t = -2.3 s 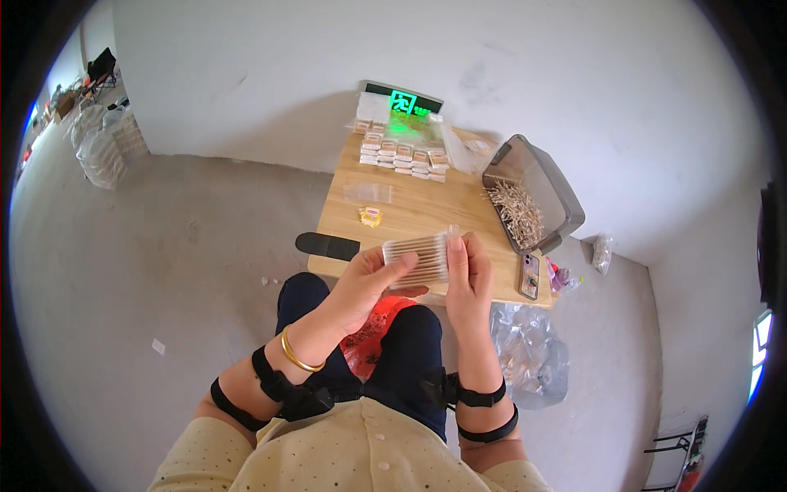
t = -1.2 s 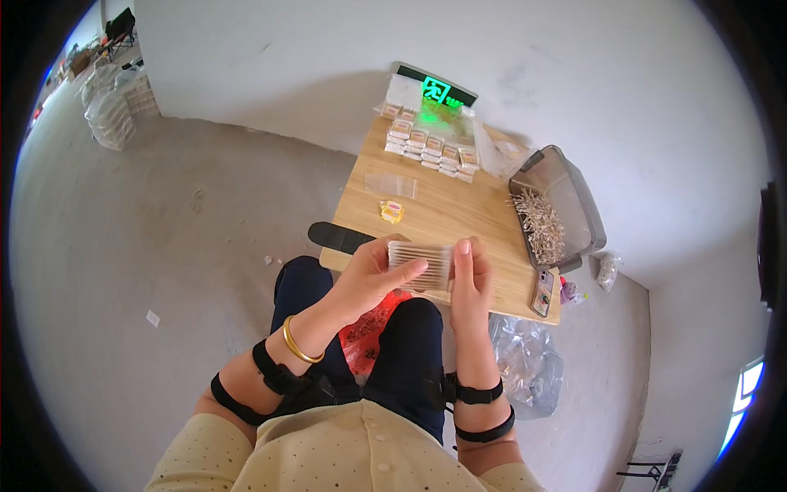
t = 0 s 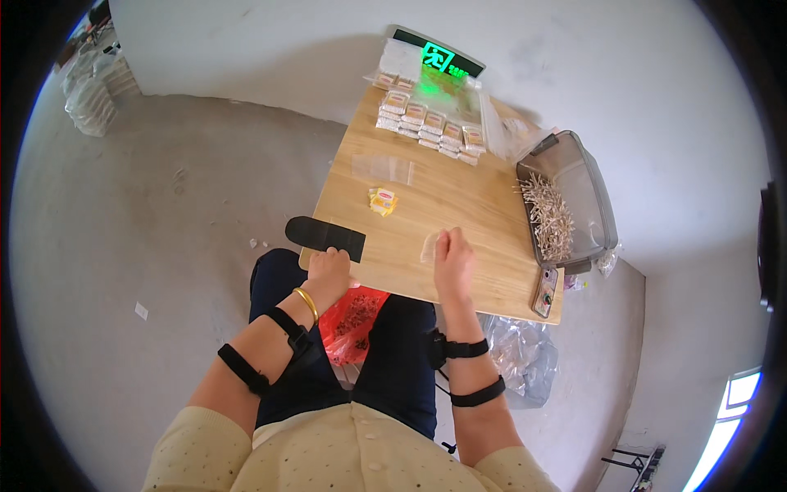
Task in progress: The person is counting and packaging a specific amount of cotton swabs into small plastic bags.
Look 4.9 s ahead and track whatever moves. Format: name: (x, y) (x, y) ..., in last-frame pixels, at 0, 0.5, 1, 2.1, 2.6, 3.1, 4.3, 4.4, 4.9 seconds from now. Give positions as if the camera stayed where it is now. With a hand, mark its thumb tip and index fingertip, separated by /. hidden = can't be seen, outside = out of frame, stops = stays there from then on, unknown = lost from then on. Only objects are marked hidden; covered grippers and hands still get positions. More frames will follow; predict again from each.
small clear bag of cotton swabs: (429, 248) (422, 262) (426, 264) (465, 356) (472, 381) (465, 395) (405, 343) (404, 346) (415, 359)
left hand: (357, 283)/(339, 264) (354, 289)/(338, 267) (355, 281)/(339, 259) (466, 370)/(494, 359) (483, 406)/(504, 393) (469, 415)/(490, 410) (367, 312)/(381, 327) (359, 309)/(376, 330) (387, 388)/(393, 364)
right hand: (438, 234)/(445, 245) (436, 238)/(439, 246) (437, 241)/(443, 250) (452, 342)/(456, 329) (451, 353)/(456, 342) (438, 361)/(447, 354) (454, 357)/(455, 356) (452, 362)/(454, 362) (470, 354)/(466, 355)

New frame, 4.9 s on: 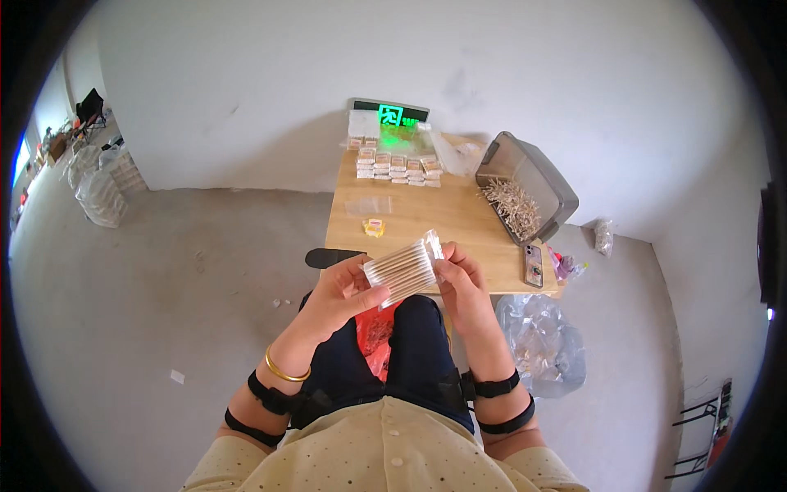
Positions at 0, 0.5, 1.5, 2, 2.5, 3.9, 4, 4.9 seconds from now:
small clear bag of cotton swabs: (401, 271) (424, 271) (435, 282) (436, 280) (439, 269) (406, 247) (403, 250) (435, 272)
left hand: (387, 290)/(388, 279) (396, 284)/(402, 275) (429, 293)/(420, 280) (421, 278)/(427, 272) (426, 284)/(425, 273) (387, 247)/(390, 225) (382, 242)/(390, 224) (411, 276)/(413, 253)
right hand: (439, 262)/(437, 264) (458, 265)/(455, 264) (451, 267)/(452, 261) (451, 269)/(451, 249) (449, 274)/(472, 238) (453, 277)/(467, 254) (453, 278)/(466, 254) (435, 286)/(435, 258)

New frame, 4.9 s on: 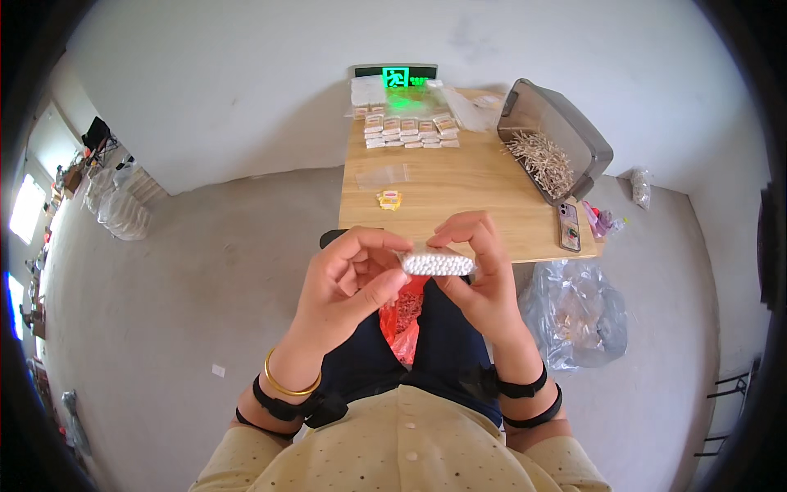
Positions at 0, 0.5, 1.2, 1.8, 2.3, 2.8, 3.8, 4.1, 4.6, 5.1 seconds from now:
small clear bag of cotton swabs: (437, 262) (431, 276) (426, 271) (426, 287) (429, 298) (431, 300) (434, 306) (435, 308) (431, 291) (435, 279)
left hand: (402, 274)/(405, 243) (405, 294)/(401, 270) (407, 316)/(378, 234) (414, 312)/(405, 274) (410, 307)/(413, 284) (411, 309)/(411, 288) (414, 317)/(409, 284) (413, 320)/(410, 290) (414, 332)/(417, 315) (390, 277)/(398, 282)
right hand: (444, 275)/(437, 244) (438, 285)/(431, 256) (442, 284)/(435, 253) (438, 297)/(430, 264) (429, 313)/(426, 275) (433, 311)/(428, 281) (433, 315)/(428, 287) (433, 322)/(429, 292) (437, 321)/(443, 304) (438, 313)/(444, 303)

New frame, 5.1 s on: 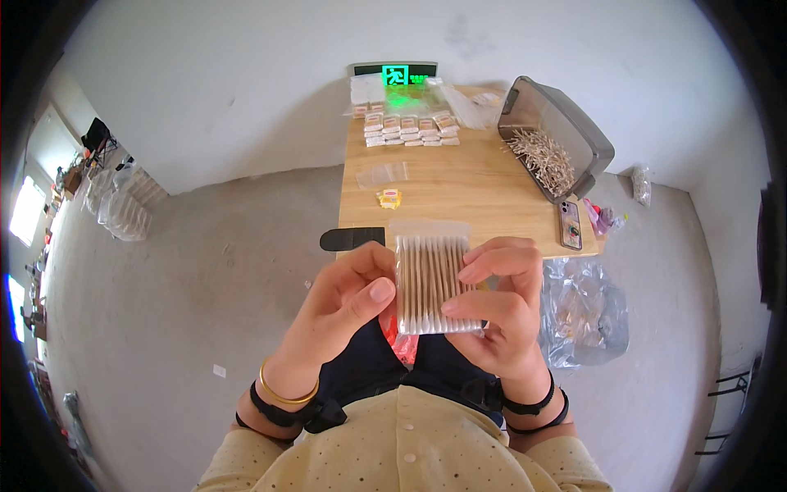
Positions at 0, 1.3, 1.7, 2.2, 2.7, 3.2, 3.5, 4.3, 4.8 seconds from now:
small clear bag of cotton swabs: (434, 280) (451, 311) (454, 315) (447, 319) (446, 321) (443, 313) (444, 315) (442, 345) (443, 337)
left hand: (389, 279)/(397, 283) (421, 323)/(420, 292) (422, 328)/(421, 298) (420, 329)/(415, 301) (418, 326)/(416, 300) (415, 325)/(413, 297) (412, 333)/(414, 304) (416, 364)/(431, 346) (417, 359)/(423, 343)
right hand: (438, 314)/(444, 305) (432, 322)/(445, 293) (432, 329)/(445, 299) (435, 333)/(441, 311) (431, 335)/(443, 309) (429, 333)/(437, 300) (432, 335)/(449, 297) (441, 362)/(448, 332) (444, 356)/(454, 328)

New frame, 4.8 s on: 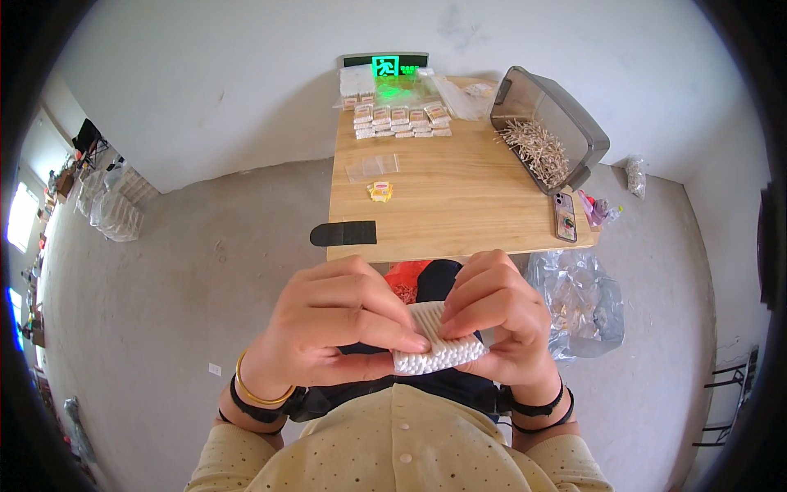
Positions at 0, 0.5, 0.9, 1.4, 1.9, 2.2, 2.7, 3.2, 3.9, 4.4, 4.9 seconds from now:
small clear bag of cotton swabs: (435, 339) (434, 340) (433, 331) (433, 326) (436, 328) (436, 331) (433, 317) (427, 314) (427, 316) (422, 318) (422, 304)
left hand: (408, 361)/(414, 346) (408, 356)/(416, 344) (410, 338)/(406, 328) (412, 341)/(407, 342) (417, 346)/(413, 347) (417, 344)/(415, 335) (419, 331)/(419, 299) (419, 334)/(419, 303) (414, 339)/(425, 307) (416, 332)/(415, 302) (416, 318)/(408, 277)
right hand: (436, 359)/(446, 330) (436, 368)/(440, 340) (432, 362)/(436, 340) (435, 360)/(439, 338) (443, 371)/(431, 350) (436, 363)/(430, 341) (440, 330)/(450, 295) (438, 331)/(452, 303) (440, 336)/(439, 312) (433, 332)/(433, 293) (436, 313)/(441, 278)

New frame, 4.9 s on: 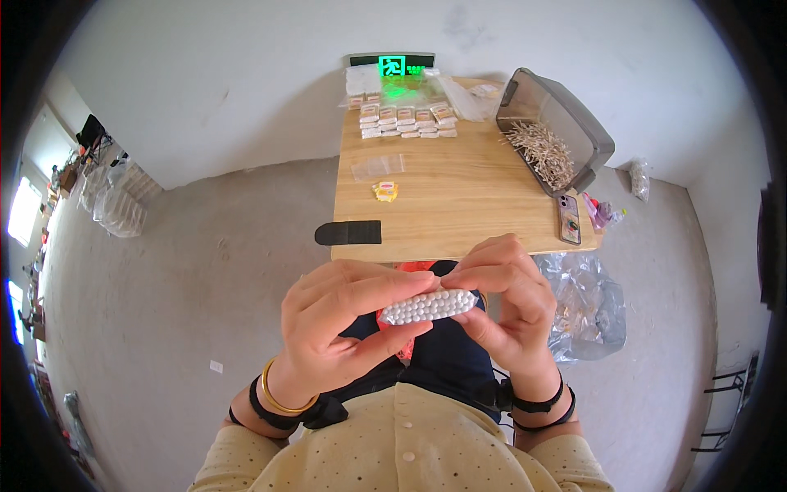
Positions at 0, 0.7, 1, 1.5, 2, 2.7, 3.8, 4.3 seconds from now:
small clear bag of cotton swabs: (429, 305) (398, 272) (398, 276) (384, 279) (374, 277) (371, 283) (380, 280) (372, 286)
left hand: (423, 319)/(417, 278) (414, 285)/(399, 232) (407, 292)/(392, 238) (394, 296)/(373, 245) (389, 295)/(358, 239) (388, 302)/(353, 248) (390, 303)/(371, 260) (383, 299)/(359, 253)
right hand: (443, 315)/(448, 280) (429, 281)/(443, 250) (418, 287)/(427, 260) (408, 288)/(412, 257) (396, 288)/(400, 255) (401, 287)/(399, 258) (401, 282)/(395, 252) (398, 291)/(402, 255)

